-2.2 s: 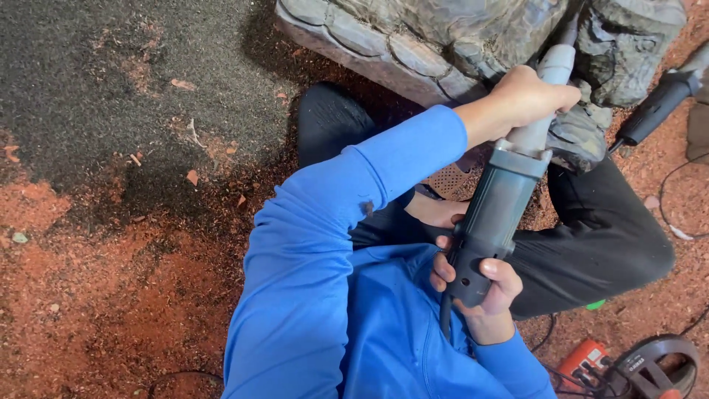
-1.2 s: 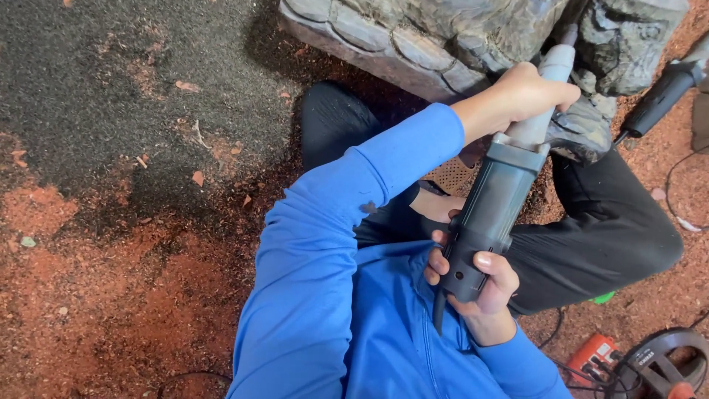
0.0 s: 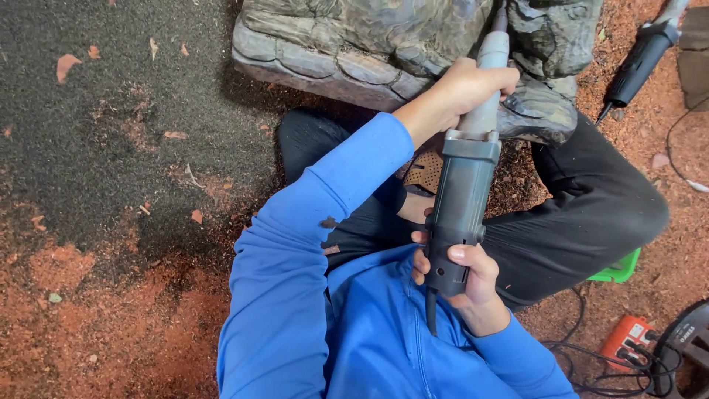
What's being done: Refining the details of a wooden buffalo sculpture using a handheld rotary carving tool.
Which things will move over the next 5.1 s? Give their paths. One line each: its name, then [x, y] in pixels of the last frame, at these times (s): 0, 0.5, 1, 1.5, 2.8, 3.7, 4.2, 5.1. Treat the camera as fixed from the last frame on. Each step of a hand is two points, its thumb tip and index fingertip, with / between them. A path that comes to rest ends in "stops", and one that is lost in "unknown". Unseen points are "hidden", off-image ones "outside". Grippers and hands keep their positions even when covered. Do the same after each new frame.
teal and silver rotary carving tool: [470, 158] [471, 162] [470, 164] [473, 165] [476, 161] [476, 161] [488, 195] [521, 183]
left hand: [512, 83]/[505, 96] [509, 86]/[504, 96] [507, 89]/[499, 100] [511, 91]/[504, 101] [515, 91]/[507, 103] [514, 93]/[506, 104] [512, 119]/[505, 124] [530, 101]/[535, 109]
right hand: [457, 251]/[429, 207] [458, 253]/[432, 210] [460, 258]/[432, 213] [462, 257]/[430, 214] [464, 256]/[431, 214] [465, 254]/[433, 214] [498, 292]/[461, 249] [519, 287]/[556, 219]

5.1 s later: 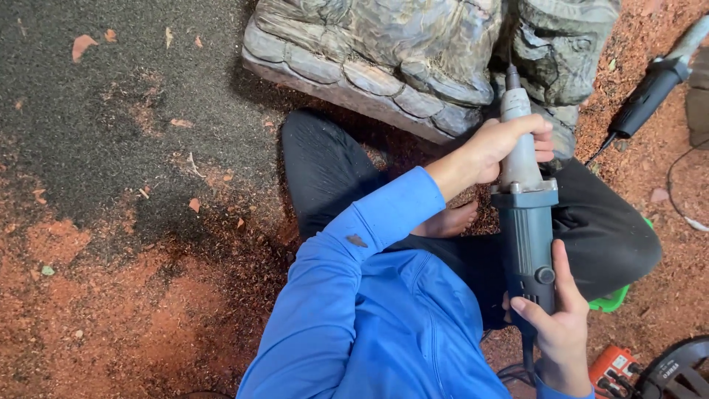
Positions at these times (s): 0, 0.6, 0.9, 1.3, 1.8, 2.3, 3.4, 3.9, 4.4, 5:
teal and silver rotary carving tool: [525, 205] [536, 201] [539, 196] [545, 201] [547, 203] [550, 202] [556, 200] [560, 200] [564, 199] [573, 200]
left hand: [542, 125]/[545, 132] [541, 119]/[551, 112] [547, 110]/[552, 113] [548, 117]/[553, 109] [545, 119]/[554, 106] [546, 119]/[556, 107] [549, 120]/[558, 108] [548, 121]/[559, 103] [551, 118]/[561, 105] [553, 117]/[563, 104]
right hand: [516, 308]/[557, 243] [542, 311]/[575, 238] [545, 308]/[581, 235] [556, 312]/[588, 239] [563, 314]/[595, 242] [569, 313]/[598, 241] [578, 313]/[606, 238] [587, 317]/[611, 237] [593, 319]/[616, 236] [609, 320]/[626, 238]

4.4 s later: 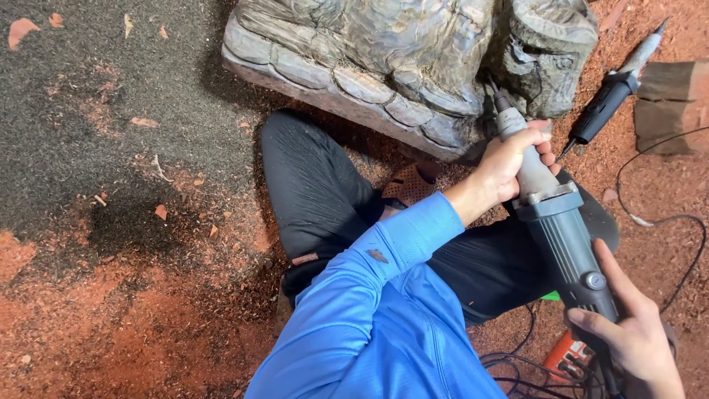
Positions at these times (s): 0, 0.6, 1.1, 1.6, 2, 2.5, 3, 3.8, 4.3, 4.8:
teal and silver rotary carving tool: [551, 212] [559, 213] [566, 214] [565, 219] [558, 218] [556, 221] [540, 222] [542, 215] [518, 216] [528, 221]
left hand: [543, 134]/[549, 120] [545, 133]/[551, 120] [550, 135]/[554, 118] [550, 141]/[554, 116] [549, 123]/[553, 131] [547, 131]/[560, 119] [544, 134]/[557, 123] [542, 129]/[565, 114] [539, 130]/[566, 123] [536, 134]/[563, 117]
right hand: [575, 324]/[596, 247] [589, 326]/[605, 249] [599, 331]/[617, 248] [595, 336]/[617, 256] [576, 331]/[603, 259] [568, 334]/[599, 261] [537, 326]/[576, 263] [531, 322]/[572, 259] [487, 311]/[539, 261] [509, 319]/[556, 262]

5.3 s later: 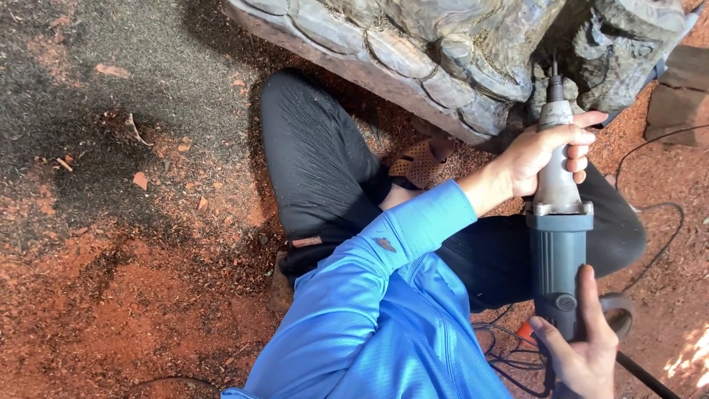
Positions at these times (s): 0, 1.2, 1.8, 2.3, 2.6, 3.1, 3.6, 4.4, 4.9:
teal and silver rotary carving tool: [559, 227] [573, 227] [577, 228] [574, 223] [575, 222] [568, 224] [566, 229] [552, 232] [568, 232]
left hand: [583, 137]/[603, 115] [582, 136]/[595, 113] [585, 134]/[597, 109] [585, 131]/[596, 111] [595, 126]/[599, 120] [595, 132]/[600, 115] [597, 138]/[598, 112] [586, 152]/[594, 118] [596, 138]/[605, 129]
right hand: [536, 329]/[586, 271] [568, 338]/[608, 271] [573, 340]/[612, 273] [569, 333]/[612, 267] [565, 330]/[611, 266] [550, 326]/[597, 268] [545, 324]/[593, 271] [526, 317]/[572, 271] [544, 328]/[597, 275]

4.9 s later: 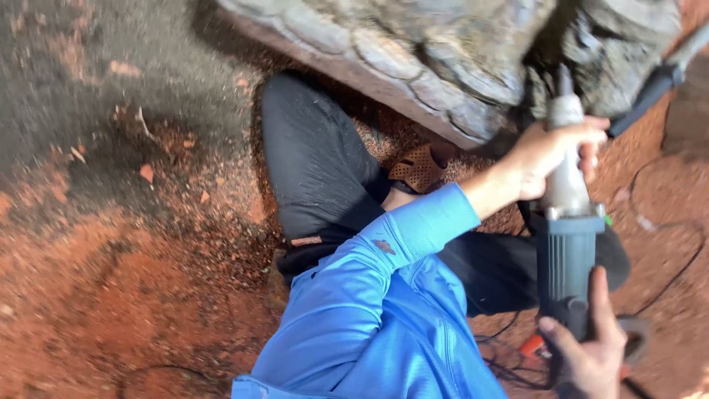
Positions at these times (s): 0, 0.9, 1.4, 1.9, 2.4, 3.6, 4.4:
teal and silver rotary carving tool: [569, 229] [578, 236] [587, 244] [588, 244] [593, 241] [597, 238] [586, 224]
left hand: [597, 133]/[608, 124] [620, 148]/[621, 151] [614, 149]/[637, 139] [605, 146]/[630, 133] [600, 140]/[621, 120] [598, 137]/[612, 114] [590, 128]/[606, 99]
right hand: [545, 326]/[599, 273] [539, 333]/[602, 288] [555, 346]/[614, 293] [560, 353]/[623, 293] [575, 353]/[633, 289] [598, 358]/[649, 292] [587, 340]/[621, 271]

